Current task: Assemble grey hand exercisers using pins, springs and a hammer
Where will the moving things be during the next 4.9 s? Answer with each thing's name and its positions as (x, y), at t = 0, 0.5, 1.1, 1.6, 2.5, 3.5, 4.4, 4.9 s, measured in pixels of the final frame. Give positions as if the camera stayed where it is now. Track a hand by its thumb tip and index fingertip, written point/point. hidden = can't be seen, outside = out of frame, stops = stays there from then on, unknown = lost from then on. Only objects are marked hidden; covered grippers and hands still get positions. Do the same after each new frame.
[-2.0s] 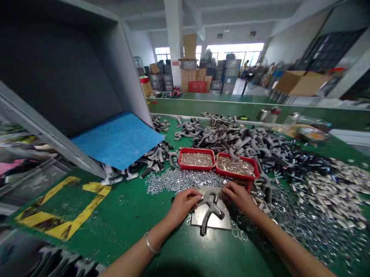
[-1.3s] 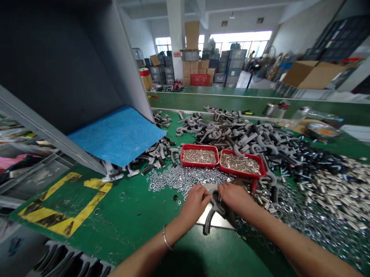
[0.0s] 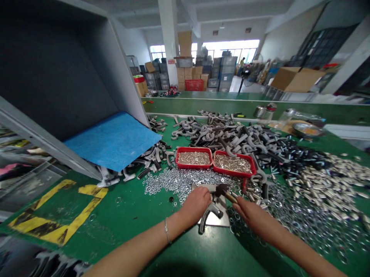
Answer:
grey hand exerciser: (212, 208) (211, 206) (209, 204) (210, 203) (205, 204) stops
wooden-handled claw hammer: (231, 197) (240, 212) (248, 218) (252, 222) stops
red-handled awl: (244, 185) (244, 185) (244, 185) (246, 181) (216, 185) (218, 187) (217, 185) (217, 188)
left hand: (212, 204)/(211, 203) (209, 214)/(203, 187) (210, 202)/(204, 184) (203, 210)/(203, 201) (202, 211)/(200, 201) stops
right hand: (234, 207)/(236, 212) (242, 215)/(240, 227) (252, 212)/(254, 223) (245, 180)/(248, 185) (213, 186)/(215, 188) (214, 189)/(216, 189) (213, 187)/(214, 188) (211, 191)/(213, 192)

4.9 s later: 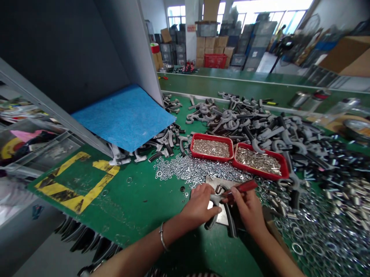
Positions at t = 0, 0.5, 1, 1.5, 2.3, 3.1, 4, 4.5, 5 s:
grey hand exerciser: (221, 202) (222, 203) (221, 202) (219, 203) (224, 205) (223, 207) (231, 215) (220, 203) (222, 204)
red-handled awl: (242, 189) (240, 177) (239, 181) (229, 183) hidden (255, 189) stops
left hand: (220, 209)/(216, 197) (219, 208)/(215, 197) (219, 208)/(215, 197) (219, 209)/(215, 197) (220, 209)/(222, 201) (222, 202)/(222, 198) (229, 203)/(231, 204) (213, 193)/(214, 194) (214, 190)/(215, 193)
right hand: (233, 190)/(233, 190) (237, 180)/(233, 186) (232, 184)/(232, 187) (222, 187)/(223, 188) (246, 188)/(245, 179) (229, 200)/(226, 196) (231, 201)/(226, 197) (229, 201)/(225, 199) (229, 202)/(225, 200)

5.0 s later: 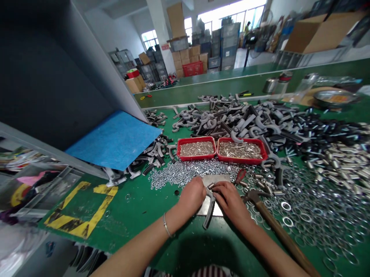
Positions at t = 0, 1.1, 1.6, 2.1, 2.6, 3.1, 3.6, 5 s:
red-handled awl: (240, 177) (235, 174) (230, 177) (224, 182) (222, 186) (227, 185) (226, 183) (229, 171)
left hand: (202, 187)/(203, 189) (209, 204)/(207, 191) (207, 209)/(203, 192) (208, 208)/(202, 191) (208, 209)/(202, 192) (208, 209)/(202, 191) (208, 209)/(202, 191) (194, 169)/(195, 166)
right hand: (215, 194)/(212, 193) (235, 180)/(237, 176) (229, 182)/(231, 173) (217, 184)/(219, 185) (209, 189)/(213, 189) (214, 186)/(215, 188) (215, 184)/(216, 187) (227, 162)/(229, 163)

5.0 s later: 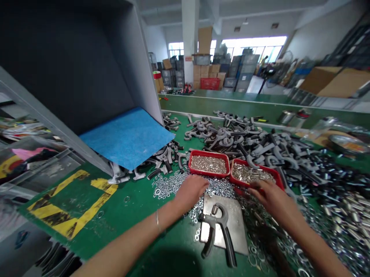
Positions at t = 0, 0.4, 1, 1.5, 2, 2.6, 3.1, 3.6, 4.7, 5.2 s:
wooden-handled claw hammer: (274, 248) (274, 248) (274, 248) (274, 248) (274, 248) (273, 240) (278, 253) (266, 242) (256, 234) (257, 234)
small metal pin: hidden (218, 164) (226, 167) (222, 221) (217, 221) hidden hidden hidden hidden hidden
left hand: (209, 187)/(209, 183) (203, 163)/(201, 160) (200, 163)/(201, 164) (201, 162)/(203, 162) (210, 183)/(208, 184) (217, 220)/(214, 221) (215, 217)/(218, 214) (205, 164)/(204, 158) (217, 200)/(218, 204) (219, 203)/(217, 204)
right hand: (245, 189)/(247, 189) (216, 167)/(217, 163) (226, 168)/(226, 170) (223, 219)/(225, 224) (219, 221)/(218, 223) (260, 248)/(250, 238) outside/(288, 274) (267, 267)/(256, 255) (253, 245)/(245, 234) (255, 244)/(246, 236)

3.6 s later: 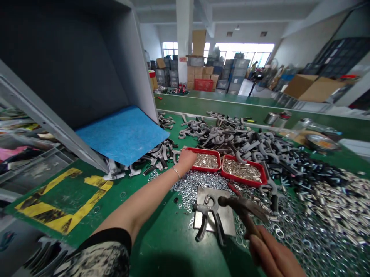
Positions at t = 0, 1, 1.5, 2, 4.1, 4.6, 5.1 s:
grey hand exerciser: (208, 209) (210, 209) (211, 210) (211, 209) (133, 208) stops
wooden-handled claw hammer: (249, 222) (241, 217) (243, 217) (238, 217) (250, 233) stops
grey exerciser handle half: hidden hidden hidden hidden (161, 165) (141, 195) (164, 192)
left hand: (198, 161)/(197, 155) (209, 192)/(210, 195) (211, 194)/(209, 196) (210, 195)/(209, 197) (156, 168)/(155, 168) (153, 187)/(153, 185) (158, 193)/(163, 193)
right hand: (248, 239)/(241, 233) (238, 225)/(232, 219) (240, 224)/(234, 221) (237, 225)/(235, 235) (294, 232)/(288, 228) unknown

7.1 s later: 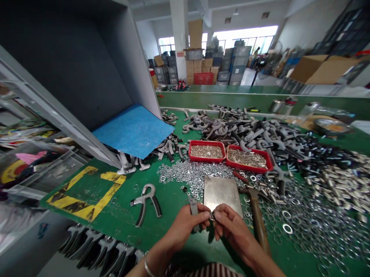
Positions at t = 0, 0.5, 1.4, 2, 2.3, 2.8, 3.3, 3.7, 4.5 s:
grey exerciser handle half: (194, 212) (198, 212) (202, 213) (218, 234) (212, 205) (222, 211) (223, 216) (221, 212) (218, 206)
steel coil spring: (213, 216) (220, 212) (223, 207) (219, 218) (208, 199) (217, 202) (217, 199) (216, 195) (211, 191)
small metal nut: hidden hidden hidden hidden hidden (228, 214) (229, 218) (226, 210) (222, 204)
black-knobbed adjusting screw: hidden hidden hidden hidden hidden hidden hidden (303, 165) (233, 208)
left hand: (210, 214)/(210, 214) (207, 217)/(204, 218) (207, 206)/(207, 203) (227, 225)/(225, 234) (217, 199)/(216, 205) (223, 203)/(224, 205) (226, 203)/(227, 208) (227, 198)/(225, 207) (218, 191)/(221, 199)
right hand: (218, 212)/(217, 217) (222, 213)/(218, 210) (221, 208)/(221, 205) (267, 240)/(262, 236) (276, 235)/(274, 235) (233, 209)/(226, 214) (237, 226)/(227, 212) (293, 171)/(292, 170) (235, 215)/(229, 214)

